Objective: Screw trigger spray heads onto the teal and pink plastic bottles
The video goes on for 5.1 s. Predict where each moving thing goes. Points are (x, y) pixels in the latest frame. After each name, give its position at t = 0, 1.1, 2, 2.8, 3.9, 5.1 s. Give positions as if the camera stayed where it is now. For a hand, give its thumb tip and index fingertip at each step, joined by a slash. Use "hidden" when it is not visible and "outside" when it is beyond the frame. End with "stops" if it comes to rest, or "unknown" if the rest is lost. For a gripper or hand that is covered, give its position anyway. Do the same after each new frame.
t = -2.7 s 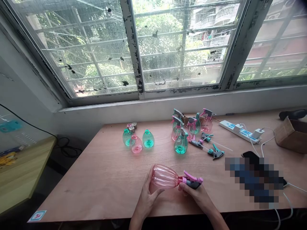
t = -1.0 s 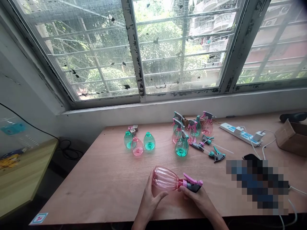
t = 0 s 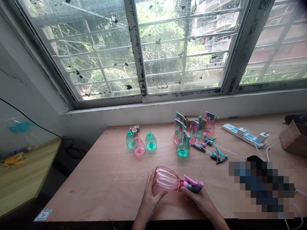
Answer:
pink bottle with pink and grey spray head: (170, 180) (171, 180) (171, 180) (171, 181) (171, 188) (172, 162)
left hand: (166, 189)/(156, 169) (167, 191)/(156, 169) (169, 195)/(156, 169) (166, 191)/(156, 169) (171, 205)/(160, 175) (153, 180)/(153, 169)
right hand: (182, 186)/(179, 180) (181, 187)/(179, 181) (182, 187)/(179, 180) (182, 187)/(180, 178) (186, 179)/(189, 192) (179, 159)/(181, 161)

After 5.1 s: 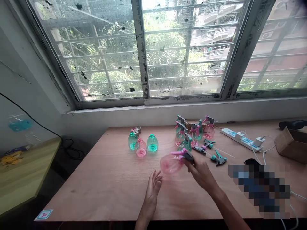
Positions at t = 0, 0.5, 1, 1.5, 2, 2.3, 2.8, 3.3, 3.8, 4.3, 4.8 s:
pink bottle with pink and grey spray head: (174, 162) (169, 143) (169, 142) (171, 140) stops
teal plastic bottle: (132, 141) (132, 141) (132, 141) (132, 141) (133, 140) (130, 140) (128, 159) (151, 171) (159, 177) (167, 184) (168, 182)
teal and grey trigger spray head: (219, 160) (219, 160) (219, 160) (219, 160) (219, 160) (219, 158) (211, 176) (203, 179) (199, 176) (195, 173) (192, 172)
left hand: (157, 180)/(156, 170) (163, 185)/(164, 178) (164, 185)/(164, 178) (132, 162)/(132, 160) (133, 143)/(130, 139) (132, 143)/(129, 140) (134, 162)/(128, 157) (150, 177)/(145, 170) (148, 175)/(154, 171) (155, 178)/(158, 171) (158, 180)/(157, 171)
right hand: (183, 159)/(183, 161) (166, 133)/(169, 131) (169, 135)/(174, 127) (199, 176)/(200, 170) (208, 163)/(203, 157) (207, 156)/(210, 149) (204, 179)/(203, 172) (199, 180)/(201, 171) (196, 185)/(189, 177) (198, 182)/(191, 178) (193, 176)/(194, 168)

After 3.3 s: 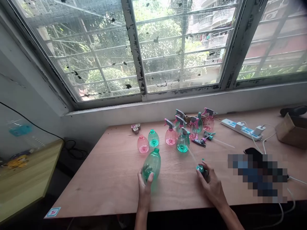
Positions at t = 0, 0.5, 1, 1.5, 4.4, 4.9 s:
teal plastic bottle: (151, 167) (159, 171) (167, 177) (168, 175) (169, 170) (169, 174)
teal and grey trigger spray head: (203, 170) (198, 168) (194, 165) (192, 164) hidden hidden
left hand: (150, 172)/(146, 165) (148, 170)/(154, 166) (155, 173)/(158, 165) (159, 175)/(157, 165) (165, 169)/(163, 163) (167, 186)/(155, 164)
right hand: (199, 172)/(200, 163) (195, 176)/(189, 170) (197, 174)/(191, 170) (193, 168)/(194, 161) unknown

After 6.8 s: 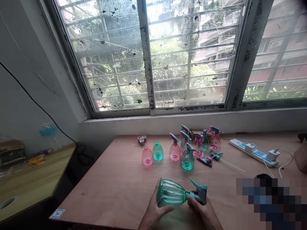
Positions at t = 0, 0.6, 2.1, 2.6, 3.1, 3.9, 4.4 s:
left hand: (173, 209)/(162, 178) (170, 209)/(160, 179) (168, 201)/(163, 179) stops

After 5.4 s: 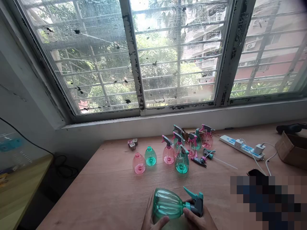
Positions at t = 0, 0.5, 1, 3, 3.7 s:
left hand: (164, 215)/(158, 193) (164, 213)/(157, 192) (167, 216)/(159, 191) (166, 220)/(161, 192) (169, 220)/(160, 193)

